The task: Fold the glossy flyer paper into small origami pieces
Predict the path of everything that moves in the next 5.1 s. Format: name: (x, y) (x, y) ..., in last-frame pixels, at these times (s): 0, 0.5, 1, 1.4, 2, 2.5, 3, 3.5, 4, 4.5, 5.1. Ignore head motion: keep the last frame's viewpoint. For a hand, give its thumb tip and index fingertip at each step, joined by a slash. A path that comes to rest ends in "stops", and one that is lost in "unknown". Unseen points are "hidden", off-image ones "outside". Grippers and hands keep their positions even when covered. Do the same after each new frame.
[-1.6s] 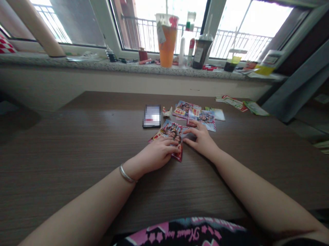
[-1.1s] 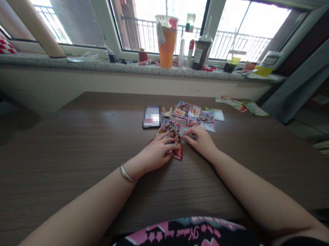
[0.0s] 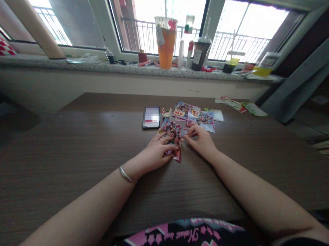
creased glossy flyer sheet: (173, 137) (173, 140) (173, 140) (173, 141) (173, 141) (174, 141) (174, 143) (172, 141) (173, 140) stops
left hand: (172, 154)/(179, 149) (171, 152)/(173, 142) (171, 151)/(172, 146) (170, 154)/(173, 148) (168, 156)/(171, 146) (170, 153)/(172, 127) (174, 155)/(172, 127) (171, 148)/(171, 129) (170, 142)/(170, 142) (171, 146)/(174, 132) (174, 145)/(176, 145)
right hand: (185, 136)/(189, 137) (183, 141)/(186, 143) (182, 143)/(181, 136) (183, 143)/(184, 143) (182, 142)/(183, 142) (184, 140)/(185, 141) (182, 142)/(180, 144) (183, 144)/(183, 143) (181, 149)/(180, 143) (182, 147)/(181, 146) (183, 145)/(183, 145)

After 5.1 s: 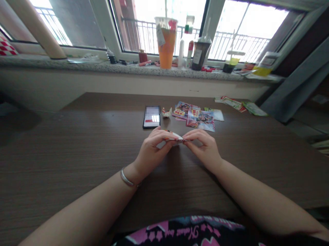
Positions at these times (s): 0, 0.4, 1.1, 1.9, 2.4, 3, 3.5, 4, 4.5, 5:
left hand: (176, 142)/(178, 142) (176, 142)/(176, 138) (175, 142)/(176, 144) (177, 144)/(178, 144) (177, 144)/(177, 147) (174, 142)/(174, 144) (171, 140)/(172, 142) (174, 143)/(175, 144) (169, 138)/(170, 137) (167, 134)/(167, 132)

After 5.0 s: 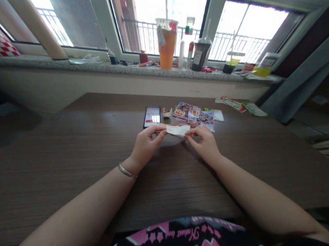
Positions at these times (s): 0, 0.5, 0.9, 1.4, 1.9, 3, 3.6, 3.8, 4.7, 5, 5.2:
creased glossy flyer sheet: (177, 130) (176, 128) (176, 126) (175, 124) (176, 136) (177, 141) (178, 142) (177, 139) (176, 136) stops
left hand: (166, 132)/(167, 130) (164, 132)/(163, 126) (165, 136)/(156, 112) (165, 139)/(165, 118) (174, 151)/(173, 135) (170, 146)/(173, 139) (170, 145)/(174, 138) (170, 145)/(175, 139) (168, 143)/(171, 139) stops
right hand: (187, 136)/(187, 136) (188, 133)/(192, 129) (189, 132)/(194, 122) (189, 133)/(189, 130) (191, 137)/(187, 138) (187, 144)/(181, 146) (189, 142)/(182, 143) (186, 141)/(183, 142) (184, 140)/(184, 140) stops

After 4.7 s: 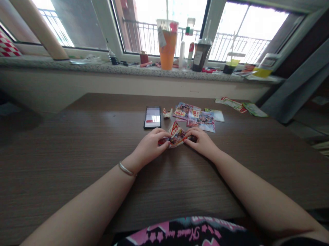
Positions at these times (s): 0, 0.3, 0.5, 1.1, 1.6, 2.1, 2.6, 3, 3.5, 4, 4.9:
creased glossy flyer sheet: (177, 136) (176, 137) (176, 136) (176, 137) (176, 134) (175, 134) (173, 131) (173, 131) (172, 129) (170, 130) (173, 133)
left hand: (169, 142)/(172, 138) (169, 143)/(172, 138) (169, 143)/(173, 137) (169, 142)/(173, 138) (164, 136)/(163, 129) (170, 145)/(168, 129) (168, 136)/(160, 125) (170, 135)/(161, 124) (170, 131)/(159, 123) (168, 134)/(157, 121) (169, 138)/(159, 123)
right hand: (185, 140)/(185, 139) (185, 139)/(185, 138) (185, 141)/(183, 139) (186, 142)/(182, 137) (185, 140)/(184, 136) (185, 139)/(183, 136) (190, 131)/(182, 131) (183, 137)/(179, 132) (182, 141)/(177, 132) (181, 142)/(176, 132) (182, 140)/(181, 139)

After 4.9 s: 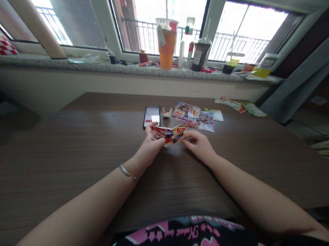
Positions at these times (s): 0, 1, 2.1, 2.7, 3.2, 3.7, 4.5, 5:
creased glossy flyer sheet: (172, 134) (177, 129) (177, 128) (176, 128) (177, 129) stops
left hand: (168, 140)/(158, 124) (169, 133)/(164, 136) (169, 132)/(164, 137) (171, 134)/(170, 133) (169, 134)/(164, 140) (171, 135)/(167, 139) (172, 134)/(171, 134) (172, 135)/(172, 135)
right hand: (181, 141)/(180, 140) (184, 136)/(189, 139) (185, 134)/(191, 135) (187, 132)/(188, 134) stops

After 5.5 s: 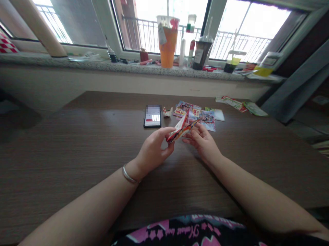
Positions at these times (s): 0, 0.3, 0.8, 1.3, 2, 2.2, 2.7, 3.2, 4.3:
creased glossy flyer sheet: (181, 129) (182, 136) (184, 137) (178, 135) (180, 142) stops
left hand: (172, 142)/(176, 131) (176, 150)/(185, 138) (173, 139)/(181, 143) (177, 140)/(170, 127) (180, 140)/(176, 137) (177, 137)/(173, 137) (174, 137)/(170, 138) (173, 139)/(172, 137) (171, 141)/(167, 131)
right hand: (191, 130)/(190, 123) (188, 131)/(187, 126) (186, 134)/(187, 131) (183, 135)/(181, 131) (179, 139)/(179, 136) (182, 137)/(183, 138) (185, 135)/(187, 136) (188, 136)/(189, 139) (187, 136)/(193, 138)

